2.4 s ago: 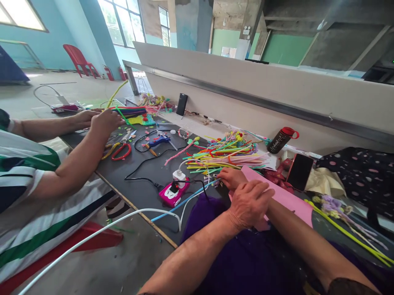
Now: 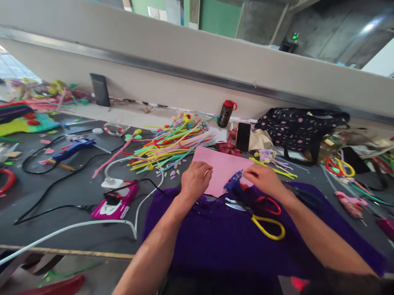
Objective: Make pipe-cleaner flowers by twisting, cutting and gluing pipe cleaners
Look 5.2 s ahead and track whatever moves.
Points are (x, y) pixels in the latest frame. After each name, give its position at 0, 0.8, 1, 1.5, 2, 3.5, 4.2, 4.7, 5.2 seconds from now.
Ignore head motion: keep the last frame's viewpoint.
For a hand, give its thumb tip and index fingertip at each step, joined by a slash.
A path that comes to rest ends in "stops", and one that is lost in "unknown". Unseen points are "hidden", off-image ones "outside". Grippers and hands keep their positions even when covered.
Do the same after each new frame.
blue hot glue gun with black cord: (235, 183) (240, 181) (243, 176) (255, 171) (276, 161) hidden (236, 180) (233, 179) (232, 178)
left hand: (212, 171)/(213, 170) (218, 203)/(218, 198) (215, 194)/(213, 194) (214, 183)/(217, 182) (195, 202)/(203, 197) (195, 210)/(195, 211) (197, 219)/(203, 211) (194, 219)/(197, 218) (206, 228)/(213, 210)
right hand: (243, 174)/(242, 175) (256, 194)/(252, 191) (257, 190)/(253, 186) (266, 184)/(261, 183) (288, 179)/(282, 175) unknown

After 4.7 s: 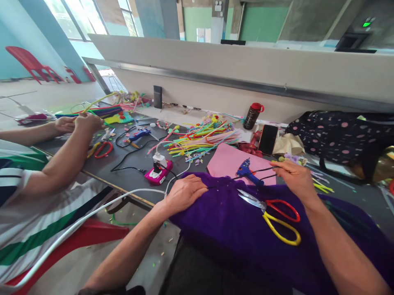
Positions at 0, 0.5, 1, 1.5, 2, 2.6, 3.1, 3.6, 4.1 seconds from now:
blue hot glue gun with black cord: (247, 172) (247, 173) (248, 172) (248, 172) (248, 172) (248, 170) (368, 150) hidden outside
left hand: (207, 191)/(209, 193) (216, 203)/(223, 191) (212, 194)/(217, 189) (208, 185)/(212, 183) (229, 204)/(237, 189) (237, 221)/(239, 221) (231, 206)/(234, 203) (226, 156)/(221, 155) (228, 168)/(227, 170)
right hand: (272, 170)/(267, 165) (278, 186)/(273, 182) (289, 210)/(283, 206) (279, 199)/(278, 199) (260, 210)/(263, 214) (256, 179)/(259, 176) (360, 166)/(336, 160) unknown

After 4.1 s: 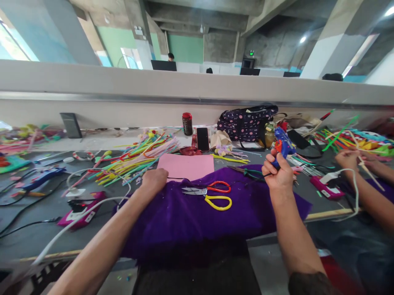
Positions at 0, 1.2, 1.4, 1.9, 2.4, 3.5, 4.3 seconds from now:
blue hot glue gun with black cord: (281, 146) (288, 129) (280, 131) (225, 151) (195, 179) (227, 164) (205, 180)
left hand: (165, 177)/(166, 179) (193, 169)/(201, 168) (199, 178)/(200, 177) (193, 109)/(196, 119) (194, 94)/(197, 107) (195, 128)/(202, 127) (171, 96)/(175, 99)
right hand: (280, 155)/(274, 153) (280, 135)/(279, 133) (272, 135)/(272, 133) (227, 148)/(214, 154) (213, 135)/(207, 130) (234, 89)/(236, 91) (215, 131)/(224, 130)

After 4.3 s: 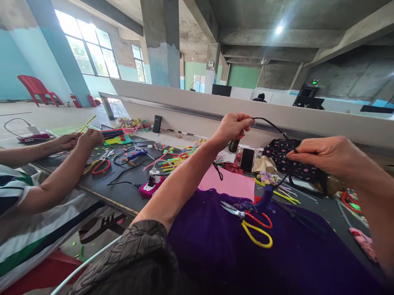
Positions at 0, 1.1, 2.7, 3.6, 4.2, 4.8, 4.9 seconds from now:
blue hot glue gun with black cord: (263, 201) (285, 183) (316, 174) (275, 161) (260, 163) (214, 201) (213, 201)
left hand: (254, 121)/(255, 123) (249, 159)/(251, 160) (206, 171)/(205, 171) (202, 200)/(206, 183) (200, 198)/(203, 194) (178, 227)/(185, 225) (180, 203)/(186, 199)
right hand: (287, 159)/(297, 160) (319, 110)/(309, 117) unknown

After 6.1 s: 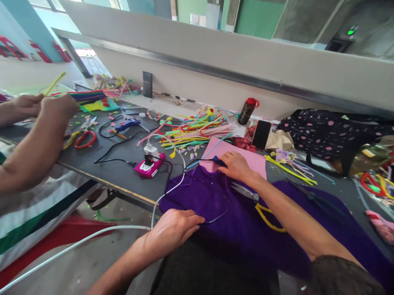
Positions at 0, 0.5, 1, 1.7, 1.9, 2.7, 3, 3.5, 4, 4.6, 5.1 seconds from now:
blue hot glue gun with black cord: (220, 162) (220, 161) (220, 162) (231, 161) (221, 162) (223, 159) (233, 164) (242, 163) stops
left hand: (198, 227)/(206, 224) (192, 224)/(200, 221) (190, 224)/(198, 221) (191, 226)/(199, 222) (191, 226)/(198, 222) (190, 225)/(198, 221) (190, 223)/(198, 221) (187, 214)/(191, 204) (189, 197)/(190, 185) (179, 199)/(182, 189) (177, 229)/(191, 223)
right hand: (220, 167)/(220, 160) (219, 166)/(220, 158) (218, 165)/(219, 164) (218, 166)/(218, 166) (222, 163)/(220, 160) (226, 161)/(221, 157) (237, 167)/(230, 162) (237, 184)/(233, 179) (244, 205)/(238, 198) (278, 193)/(274, 186) (280, 193)/(275, 186)

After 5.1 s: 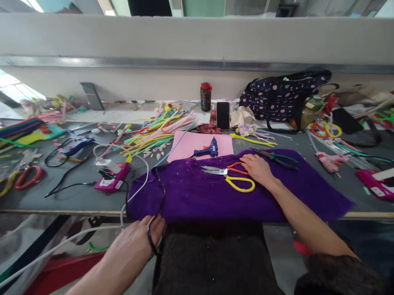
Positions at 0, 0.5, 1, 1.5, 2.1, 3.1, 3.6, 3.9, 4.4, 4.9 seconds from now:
scissors with one red and one yellow handle: (228, 174) (228, 174) (238, 170) (252, 170) (252, 169) (223, 159) (225, 164) (223, 165) (222, 163) (219, 166)
right hand: (243, 164)/(240, 160) (244, 165)/(243, 163) (256, 159)/(253, 160) (267, 158)/(265, 159) (268, 156)/(267, 155) (246, 154)/(242, 153) (234, 155)/(237, 162) (236, 156)/(234, 165) (234, 160)/(235, 169) (233, 163)/(233, 176)

